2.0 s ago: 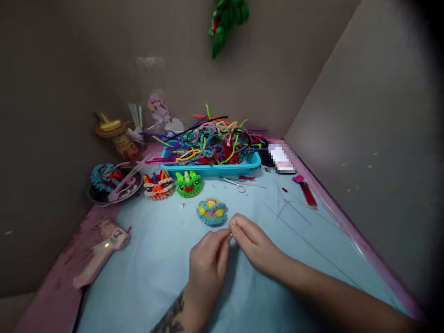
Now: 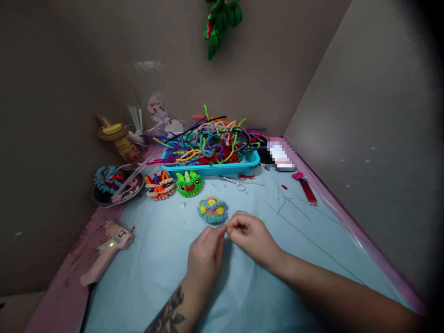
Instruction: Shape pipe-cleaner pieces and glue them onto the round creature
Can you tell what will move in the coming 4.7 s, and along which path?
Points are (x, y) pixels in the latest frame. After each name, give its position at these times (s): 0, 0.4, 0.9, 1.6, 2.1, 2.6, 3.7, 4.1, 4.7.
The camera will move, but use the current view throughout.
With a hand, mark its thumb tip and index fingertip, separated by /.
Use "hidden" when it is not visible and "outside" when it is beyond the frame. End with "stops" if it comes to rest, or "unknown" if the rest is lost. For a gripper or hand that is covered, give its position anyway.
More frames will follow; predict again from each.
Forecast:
small silver bead piece: (227, 228) (226, 229) (226, 230) (227, 231) (225, 229) (227, 230) (213, 229) (180, 220) hidden
left hand: (221, 237)/(228, 228) (221, 236)/(227, 230) (223, 236)/(227, 231) (223, 232)/(230, 234) (222, 230)/(225, 236) (223, 232)/(227, 236) (208, 227)/(210, 230) (177, 222)/(179, 221) (174, 218)/(175, 218)
right hand: (231, 229)/(230, 236) (233, 233)/(231, 238) (232, 232)/(228, 236) (233, 233)/(232, 238) (231, 232)/(220, 229) (231, 230)/(227, 235) (253, 211)/(255, 223) (255, 190)/(260, 179) (248, 197)/(248, 188)

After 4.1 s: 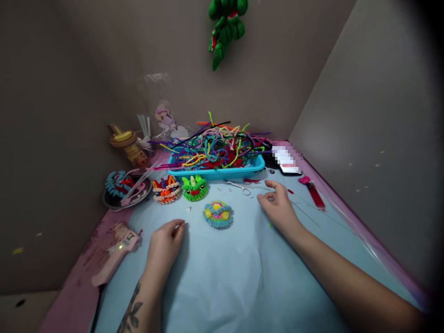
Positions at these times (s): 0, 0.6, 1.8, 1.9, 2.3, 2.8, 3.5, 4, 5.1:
left hand: (183, 225)/(185, 224) (180, 221)/(181, 221) (219, 218)/(233, 217) (223, 220)/(234, 219) (238, 229)/(239, 236) (239, 230)/(238, 235) (236, 228)/(234, 236) (239, 231)/(233, 242) (230, 224)/(233, 227)
right hand: (260, 194)/(266, 183) (253, 201)/(253, 192) (238, 227)/(234, 234) (238, 224)/(238, 232) (239, 221)/(244, 233) (238, 222)/(242, 233) (236, 225)/(236, 230) (237, 231)/(237, 236) (239, 231)/(234, 232)

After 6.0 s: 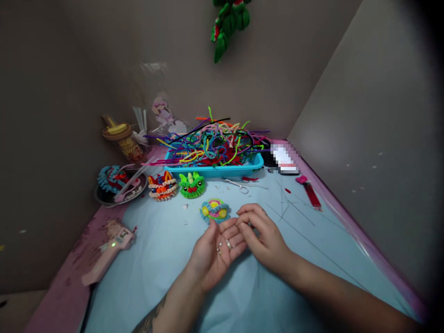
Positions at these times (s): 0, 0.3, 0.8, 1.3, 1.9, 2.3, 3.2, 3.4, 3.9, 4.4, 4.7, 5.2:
left hand: (216, 218)/(237, 219) (231, 227)/(236, 228) (237, 231)/(234, 233) (234, 229)/(233, 232) (231, 226)/(230, 234) (233, 226)/(232, 240) (231, 225)/(230, 245) (230, 224)/(230, 244) (231, 226)/(229, 237) (232, 228)/(230, 233) (229, 229)/(231, 233) (229, 230)/(235, 235)
right hand: (244, 225)/(240, 230) (239, 221)/(238, 231) (236, 229)/(228, 224) (243, 233)/(232, 229) (238, 232)/(228, 232) (239, 230)/(231, 236) (236, 230)/(229, 236) (235, 229)/(228, 235) (235, 230)/(228, 234) (236, 228)/(230, 229) (237, 232)/(228, 228) (237, 234)/(224, 225)

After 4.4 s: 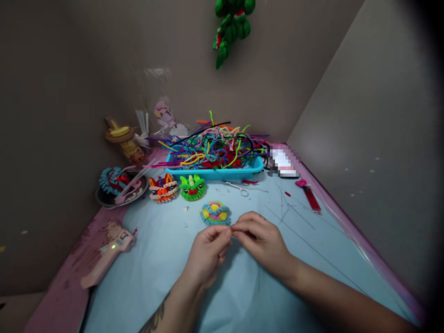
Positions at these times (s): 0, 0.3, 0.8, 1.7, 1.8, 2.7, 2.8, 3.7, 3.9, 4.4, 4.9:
left hand: (233, 230)/(231, 236) (230, 231)/(232, 236) (230, 233)/(235, 238) (234, 233)/(233, 228) (233, 233)/(234, 230) (228, 227)/(234, 235) (229, 226)/(235, 232) (228, 223)/(234, 231) (227, 222)/(232, 229) (227, 224)/(227, 235) (229, 227)/(228, 241)
right hand: (236, 231)/(231, 231) (238, 234)/(228, 231) (238, 237)/(225, 228) (238, 234)/(230, 237) (238, 233)/(231, 238) (235, 235)/(230, 241) (236, 232)/(231, 237) (236, 231)/(231, 236) (237, 227)/(233, 233) (237, 231)/(226, 220) (237, 230)/(229, 234)

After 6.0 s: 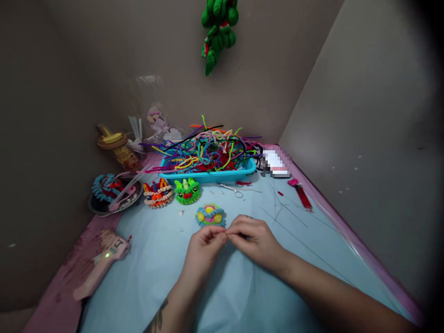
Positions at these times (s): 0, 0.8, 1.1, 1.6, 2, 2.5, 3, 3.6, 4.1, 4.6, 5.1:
small silver bead piece: (225, 232) (226, 232) (225, 232) (210, 222) (213, 229) (166, 223) (181, 231) hidden hidden hidden hidden
small silver bead piece: hidden hidden hidden hidden hidden hidden hidden hidden (208, 252) (211, 256) (214, 260)
left hand: (229, 233)/(226, 234) (227, 232)/(230, 232) (224, 233)/(230, 237) (215, 223)/(218, 230) (215, 229)/(216, 234) (166, 221)/(165, 226) (180, 233)/(183, 230) (163, 219)/(168, 221) (205, 223)/(216, 216) (208, 225)/(222, 219) (208, 228)/(221, 222)
right hand: (231, 233)/(224, 239) (232, 234)/(228, 239) (230, 235)/(228, 241) (245, 220)/(241, 227) (249, 199)/(251, 207) (243, 208)/(244, 208) (240, 211)/(241, 210) (241, 215)/(238, 214) (232, 241)/(225, 240) (229, 246)/(222, 249) (227, 252)/(222, 255)

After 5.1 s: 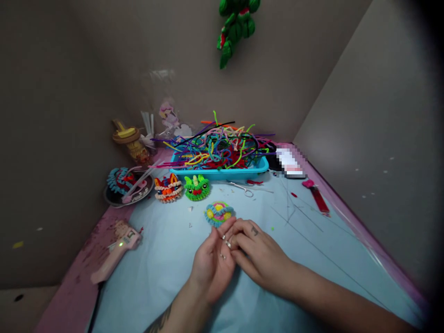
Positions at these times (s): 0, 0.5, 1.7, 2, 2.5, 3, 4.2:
small silver bead piece: (223, 257) hidden hidden (240, 228) stops
left hand: (218, 225)/(232, 220) (166, 210)/(173, 200) (239, 234)/(247, 228) (237, 229)/(239, 229) (239, 230)/(238, 228) (243, 232)/(241, 235) (243, 228)/(242, 231)
right hand: (237, 251)/(232, 253) (249, 254)/(246, 259) (243, 227)/(246, 236) (244, 227)/(243, 234) (252, 233)/(249, 231) (252, 236)/(240, 228) (247, 232)/(241, 233)

